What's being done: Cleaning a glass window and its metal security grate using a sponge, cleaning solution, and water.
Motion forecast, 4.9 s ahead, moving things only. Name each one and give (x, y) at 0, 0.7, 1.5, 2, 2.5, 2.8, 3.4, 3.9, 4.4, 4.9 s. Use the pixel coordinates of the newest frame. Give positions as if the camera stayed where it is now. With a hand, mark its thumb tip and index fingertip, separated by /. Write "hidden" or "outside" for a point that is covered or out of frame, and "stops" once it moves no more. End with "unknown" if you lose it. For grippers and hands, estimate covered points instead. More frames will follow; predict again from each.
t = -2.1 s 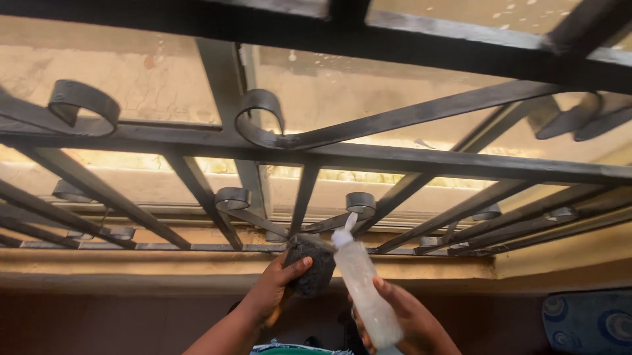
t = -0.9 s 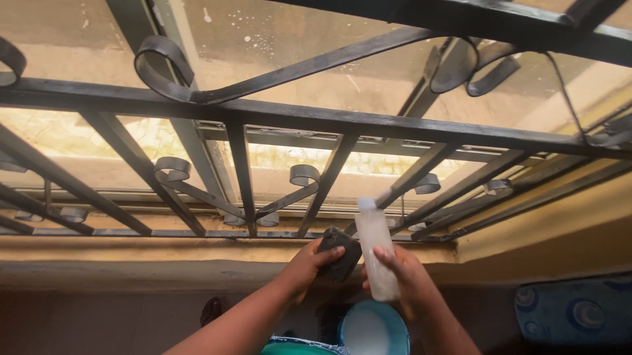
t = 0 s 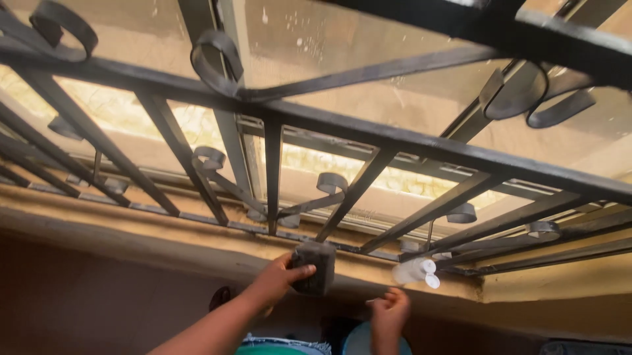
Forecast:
dark grey sponge: (313, 268) (390, 200) (392, 210) (400, 190) (420, 183) (412, 190) (362, 163) (325, 161) (291, 151) (274, 148)
left hand: (314, 267)/(317, 260) (322, 266)/(335, 260) (330, 248)/(343, 249) (324, 260)/(336, 260) (333, 253)/(343, 254) (328, 250)/(340, 251) (292, 214)/(307, 217) (289, 218)/(305, 200) (298, 154)/(307, 170) (268, 150)/(278, 152)
right hand: (377, 298)/(394, 288) (382, 215)/(386, 207) (382, 198)/(413, 192) (381, 193)/(408, 192) (399, 180)/(428, 178) (399, 191)/(424, 191) (380, 175)/(378, 167) (371, 166)/(346, 156) (355, 147)/(319, 149) (392, 163)/(357, 154)

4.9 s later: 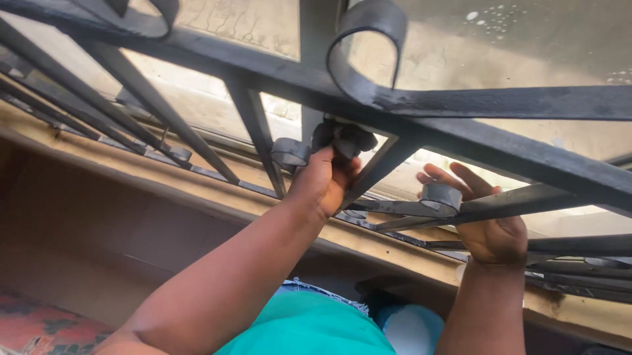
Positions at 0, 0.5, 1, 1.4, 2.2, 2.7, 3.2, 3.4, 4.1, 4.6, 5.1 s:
dark grey sponge: (343, 139) (336, 130) (341, 138) (341, 156) (327, 152) (325, 216) (324, 271) (371, 334) (421, 337) (383, 338) (403, 348)
left hand: (336, 141)/(346, 144) (334, 135)/(343, 133) (327, 137)/(338, 138) (320, 170)/(347, 169) (277, 136)/(288, 138) (271, 137)/(285, 134) (218, 230)/(225, 235) (281, 294)/(299, 305) (422, 342)/(418, 339) (424, 337)/(414, 330) (404, 331)/(399, 337)
right hand: (499, 187)/(450, 166) (500, 196)/(461, 173) (403, 255)/(387, 234) (320, 203)/(311, 181) (316, 148)/(334, 135) (301, 147)/(306, 134) (321, 280)/(334, 291) (365, 336)/(376, 348) (410, 331)/(437, 341) (383, 329)/(378, 328) (414, 351)/(413, 342)

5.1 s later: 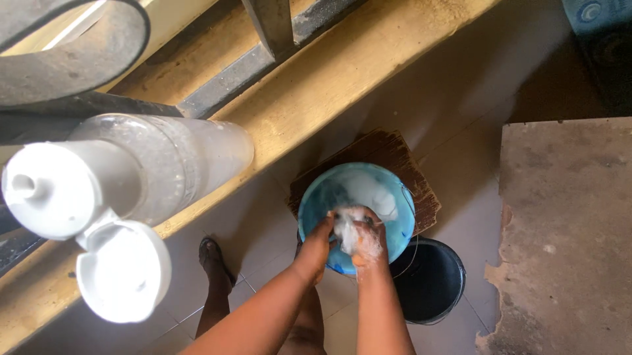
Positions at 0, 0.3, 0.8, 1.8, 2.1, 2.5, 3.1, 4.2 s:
dark grey sponge: (345, 229) (344, 214) (344, 215) outside hidden hidden hidden hidden
left hand: (328, 216)/(339, 214) (346, 224)/(339, 212) (345, 229)/(322, 215) outside unknown

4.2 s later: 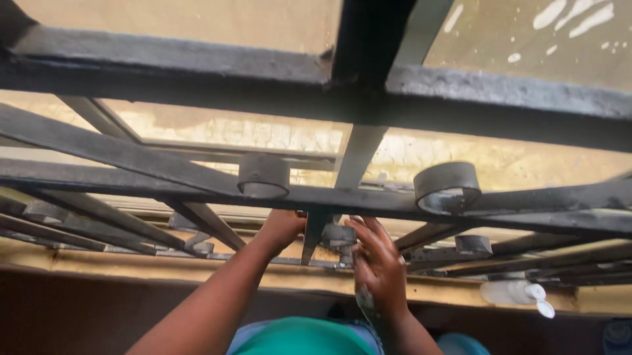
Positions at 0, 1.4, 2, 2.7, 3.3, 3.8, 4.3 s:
dark grey sponge: hidden (321, 251) (343, 226) hidden hidden (272, 251) (283, 234)
left hand: (314, 222)/(313, 212) (287, 240)/(301, 228) (293, 239)/(310, 237) (307, 241)/(311, 234) (306, 238)/(309, 230) (279, 253)/(275, 245) (280, 259)/(280, 238)
right hand: (360, 255)/(346, 225) (311, 257)/(321, 244) (316, 248)/(326, 228) (321, 279)/(305, 253) (322, 280)/(306, 265) (310, 275)/(309, 263) (305, 248)/(306, 240)

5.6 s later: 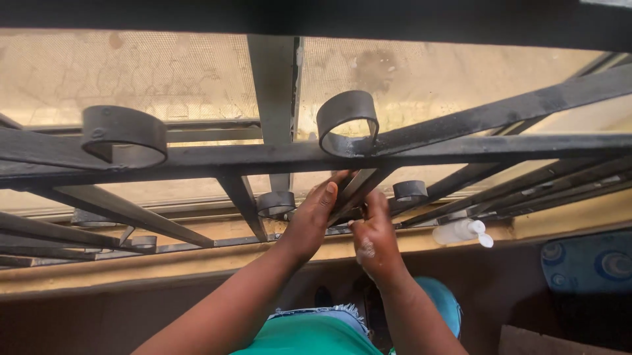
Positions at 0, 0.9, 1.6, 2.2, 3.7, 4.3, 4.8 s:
dark grey sponge: (359, 210) hidden hidden (366, 187) (355, 210) (332, 201) (374, 213)
left hand: (330, 189)/(341, 179) (334, 215)/(303, 177) (342, 228)/(303, 186) (330, 200)/(335, 177) (330, 177)/(338, 177) (323, 173)/(327, 191) (331, 169)/(345, 181)
right hand: (352, 221)/(353, 183) (347, 180)/(322, 171) (345, 197)/(318, 178) (358, 199)/(340, 185) (384, 194)/(378, 191) (355, 188)/(349, 191) (382, 205)/(374, 201)

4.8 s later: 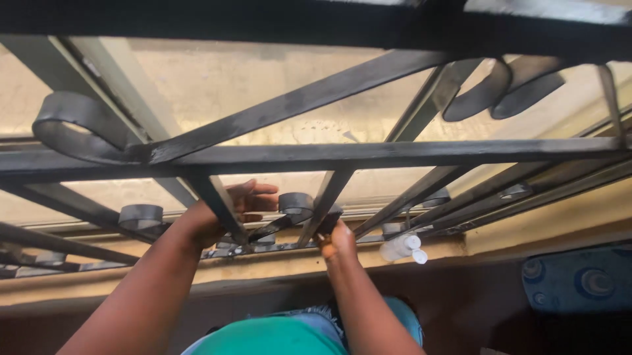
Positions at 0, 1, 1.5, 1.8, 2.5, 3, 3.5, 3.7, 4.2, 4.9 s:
dark grey sponge: (328, 222) (343, 203) (351, 204) (336, 211) hidden hidden hidden (292, 226) (284, 226) (278, 229)
left hand: (252, 181)/(275, 193) (279, 256)/(288, 270) (286, 273)/(295, 281) (298, 268)/(304, 278) (287, 277)/(293, 283) (281, 277)/(287, 285) (266, 280)/(270, 282) (227, 280)/(234, 279) (294, 233)/(301, 242) (294, 239)/(297, 242)
right hand: (335, 213)/(327, 209) (333, 193)/(339, 184) (335, 221)/(346, 195) (332, 218)/(329, 202) (323, 208)/(327, 203) (329, 213)/(332, 212) (328, 209)/(320, 206) (318, 217)/(314, 214) (304, 230)/(302, 224) (313, 226)/(307, 223)

